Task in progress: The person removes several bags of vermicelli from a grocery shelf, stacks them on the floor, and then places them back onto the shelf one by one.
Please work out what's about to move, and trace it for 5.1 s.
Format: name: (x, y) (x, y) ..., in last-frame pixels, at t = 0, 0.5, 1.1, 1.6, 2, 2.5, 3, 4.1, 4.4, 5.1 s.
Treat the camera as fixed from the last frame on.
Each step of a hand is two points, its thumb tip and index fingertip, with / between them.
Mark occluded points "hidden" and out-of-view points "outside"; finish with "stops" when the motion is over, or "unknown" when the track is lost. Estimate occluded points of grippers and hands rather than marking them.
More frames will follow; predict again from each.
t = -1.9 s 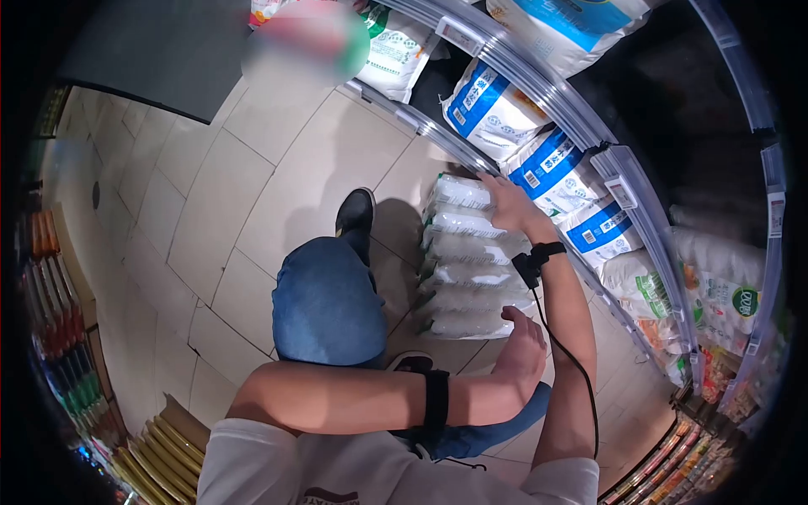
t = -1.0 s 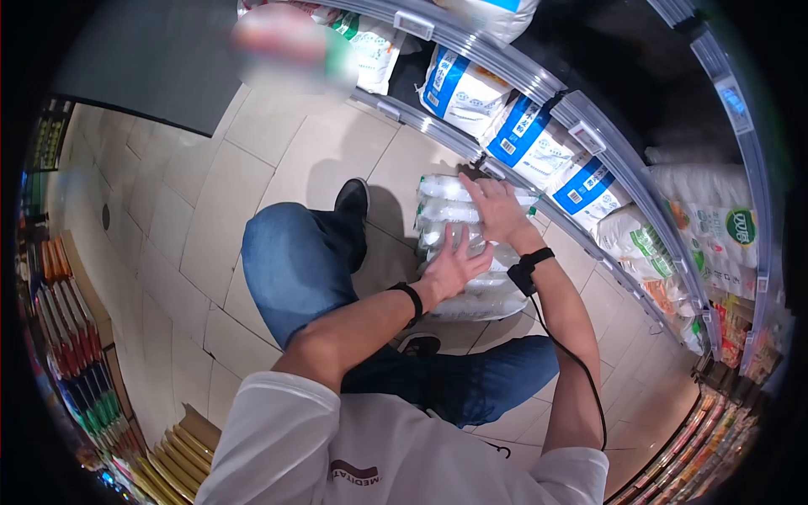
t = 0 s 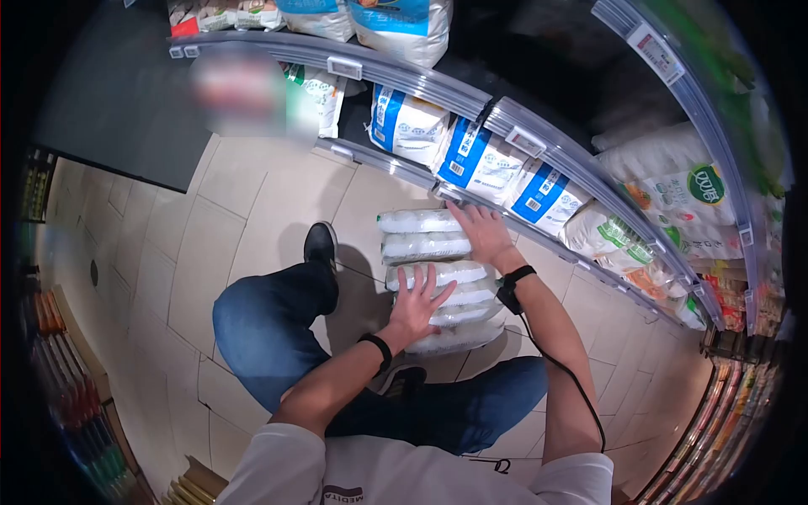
pair of white and green vermicelli bags: (432, 234) (432, 234) (429, 229) (425, 233) (432, 236) (443, 230) (476, 235) (500, 310) (478, 317) (480, 297)
white and green vermicelli bag: (439, 275) (439, 275) (439, 275) (439, 275) (439, 275) (439, 275) (436, 277) (426, 271) (420, 273) (410, 270)
left hand: (439, 331)/(454, 282) (438, 326)/(454, 280) (439, 324)/(441, 289) (440, 324)/(452, 283) (438, 321)/(441, 281) (438, 315)/(447, 276) (440, 322)/(454, 278) (431, 301)/(438, 272) (430, 302)/(438, 272) (427, 301)/(431, 266)
right hand: (474, 249)/(450, 201) (461, 253)/(472, 220) (436, 226)/(462, 211) (432, 199)/(441, 206) (440, 208)/(455, 219) (448, 214)/(474, 219) (494, 224)/(510, 229) (569, 344)/(561, 335) (548, 336)/(539, 332) (507, 337)/(540, 298)

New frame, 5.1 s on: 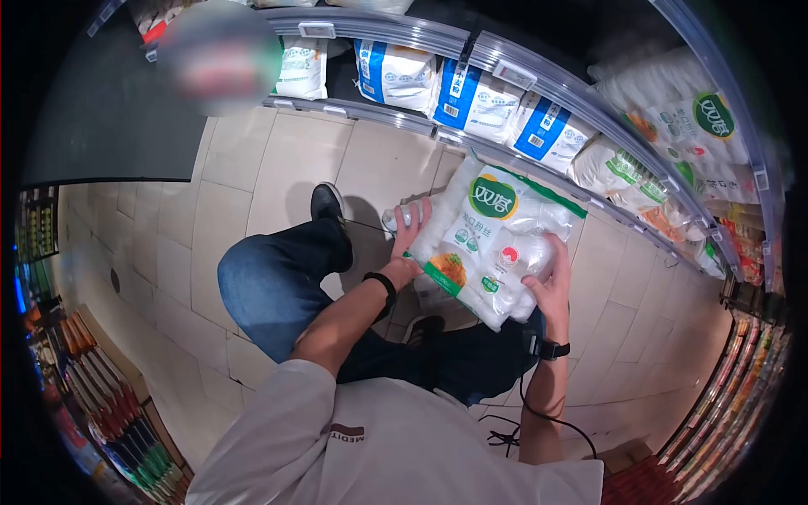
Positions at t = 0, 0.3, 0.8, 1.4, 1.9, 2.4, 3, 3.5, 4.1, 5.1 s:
pair of white and green vermicelli bags: (492, 240) (491, 240) (490, 243) (490, 245) (534, 181) (506, 10) outside outside (539, 3) outside
white and green vermicelli bag: (417, 217) (416, 214) (415, 217) (416, 215) (417, 215) (438, 204) (437, 201) (439, 196) stops
left hand: (436, 246)/(436, 211) (435, 246)/(437, 210) (436, 244)/(436, 210) (439, 245)/(436, 208) (437, 258)/(445, 224) (443, 260)/(457, 216) stops
right hand: (516, 278)/(548, 235) (505, 279)/(536, 226) (507, 265)/(533, 238) (507, 265)/(532, 250) (572, 235)/(611, 208) (589, 8)/outside outside (545, 2)/outside (471, 12)/(458, 10) (509, 14)/(511, 8)

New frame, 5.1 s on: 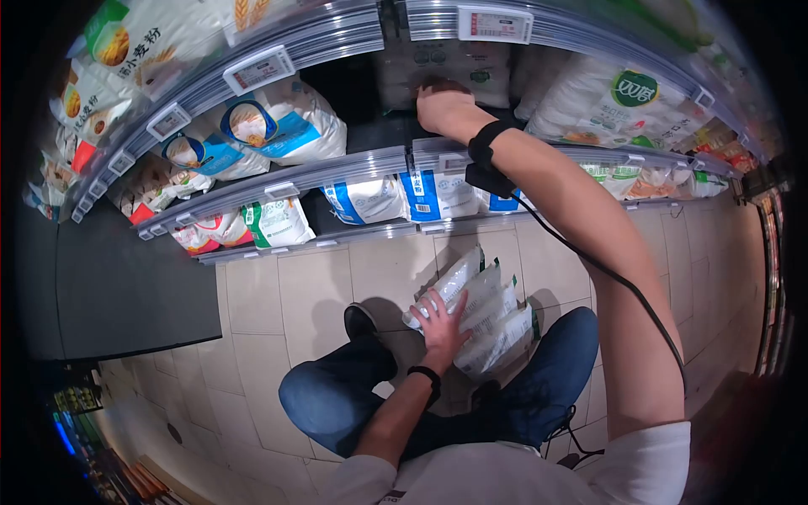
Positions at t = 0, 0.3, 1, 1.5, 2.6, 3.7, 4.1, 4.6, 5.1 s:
pair of white and green vermicelli bags: (495, 337) (495, 337) (495, 337) (495, 337) (519, 354) (514, 343) (561, 317) (483, 258) (503, 240)
white and green vermicelli bag: (447, 288) (446, 287) (444, 289) (446, 288) (486, 321) (468, 303) (455, 299) hidden hidden
white and green vermicelli bag: (475, 299) (474, 298) (475, 297) (473, 298) (502, 331) (478, 317) (463, 315) hidden hidden
left hand: (470, 332)/(465, 292) (468, 332)/(464, 290) (469, 332)/(463, 291) (470, 332)/(460, 289) (502, 353)/(498, 306) (476, 330)/(467, 278) (462, 330)/(443, 279) (472, 324)/(459, 296) (456, 314)/(449, 293)
right hand: (426, 107)/(425, 97) (423, 95)/(424, 88) (441, 108)/(432, 94) (502, 219)/(510, 220) (507, 347)/(551, 355) (522, 344)/(564, 339) (580, 338)/(624, 311) (530, 292)/(525, 256) (575, 273)/(548, 252)

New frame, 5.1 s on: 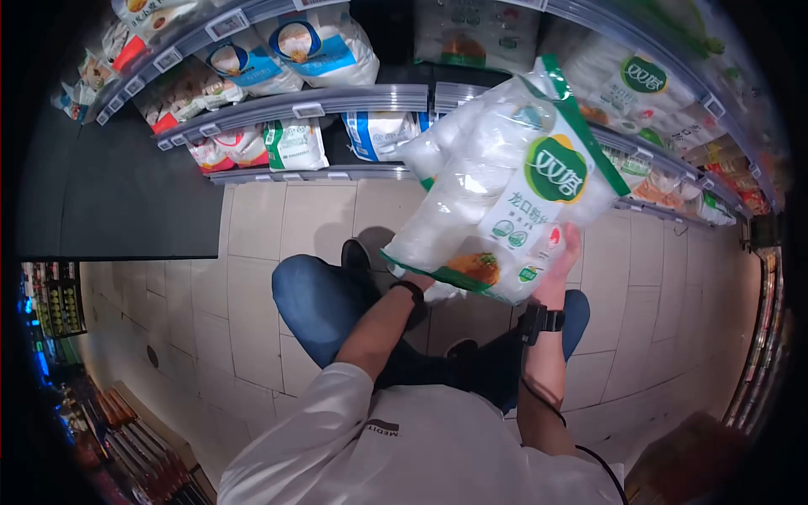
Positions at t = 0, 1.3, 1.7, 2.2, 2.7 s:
pair of white and green vermicelli bags: (505, 189) (549, 258) (528, 186) (466, 64) (460, 38)
left hand: (448, 263)/(445, 241) (492, 229)/(493, 219) (462, 204)/(449, 155) (416, 67)/(410, 39) (420, 16)/(415, 7)
right hand: (567, 228)/(545, 207) (586, 277)/(569, 263) (582, 191)/(577, 172) (549, 49)/(535, 43) (554, 20)/(539, 15)

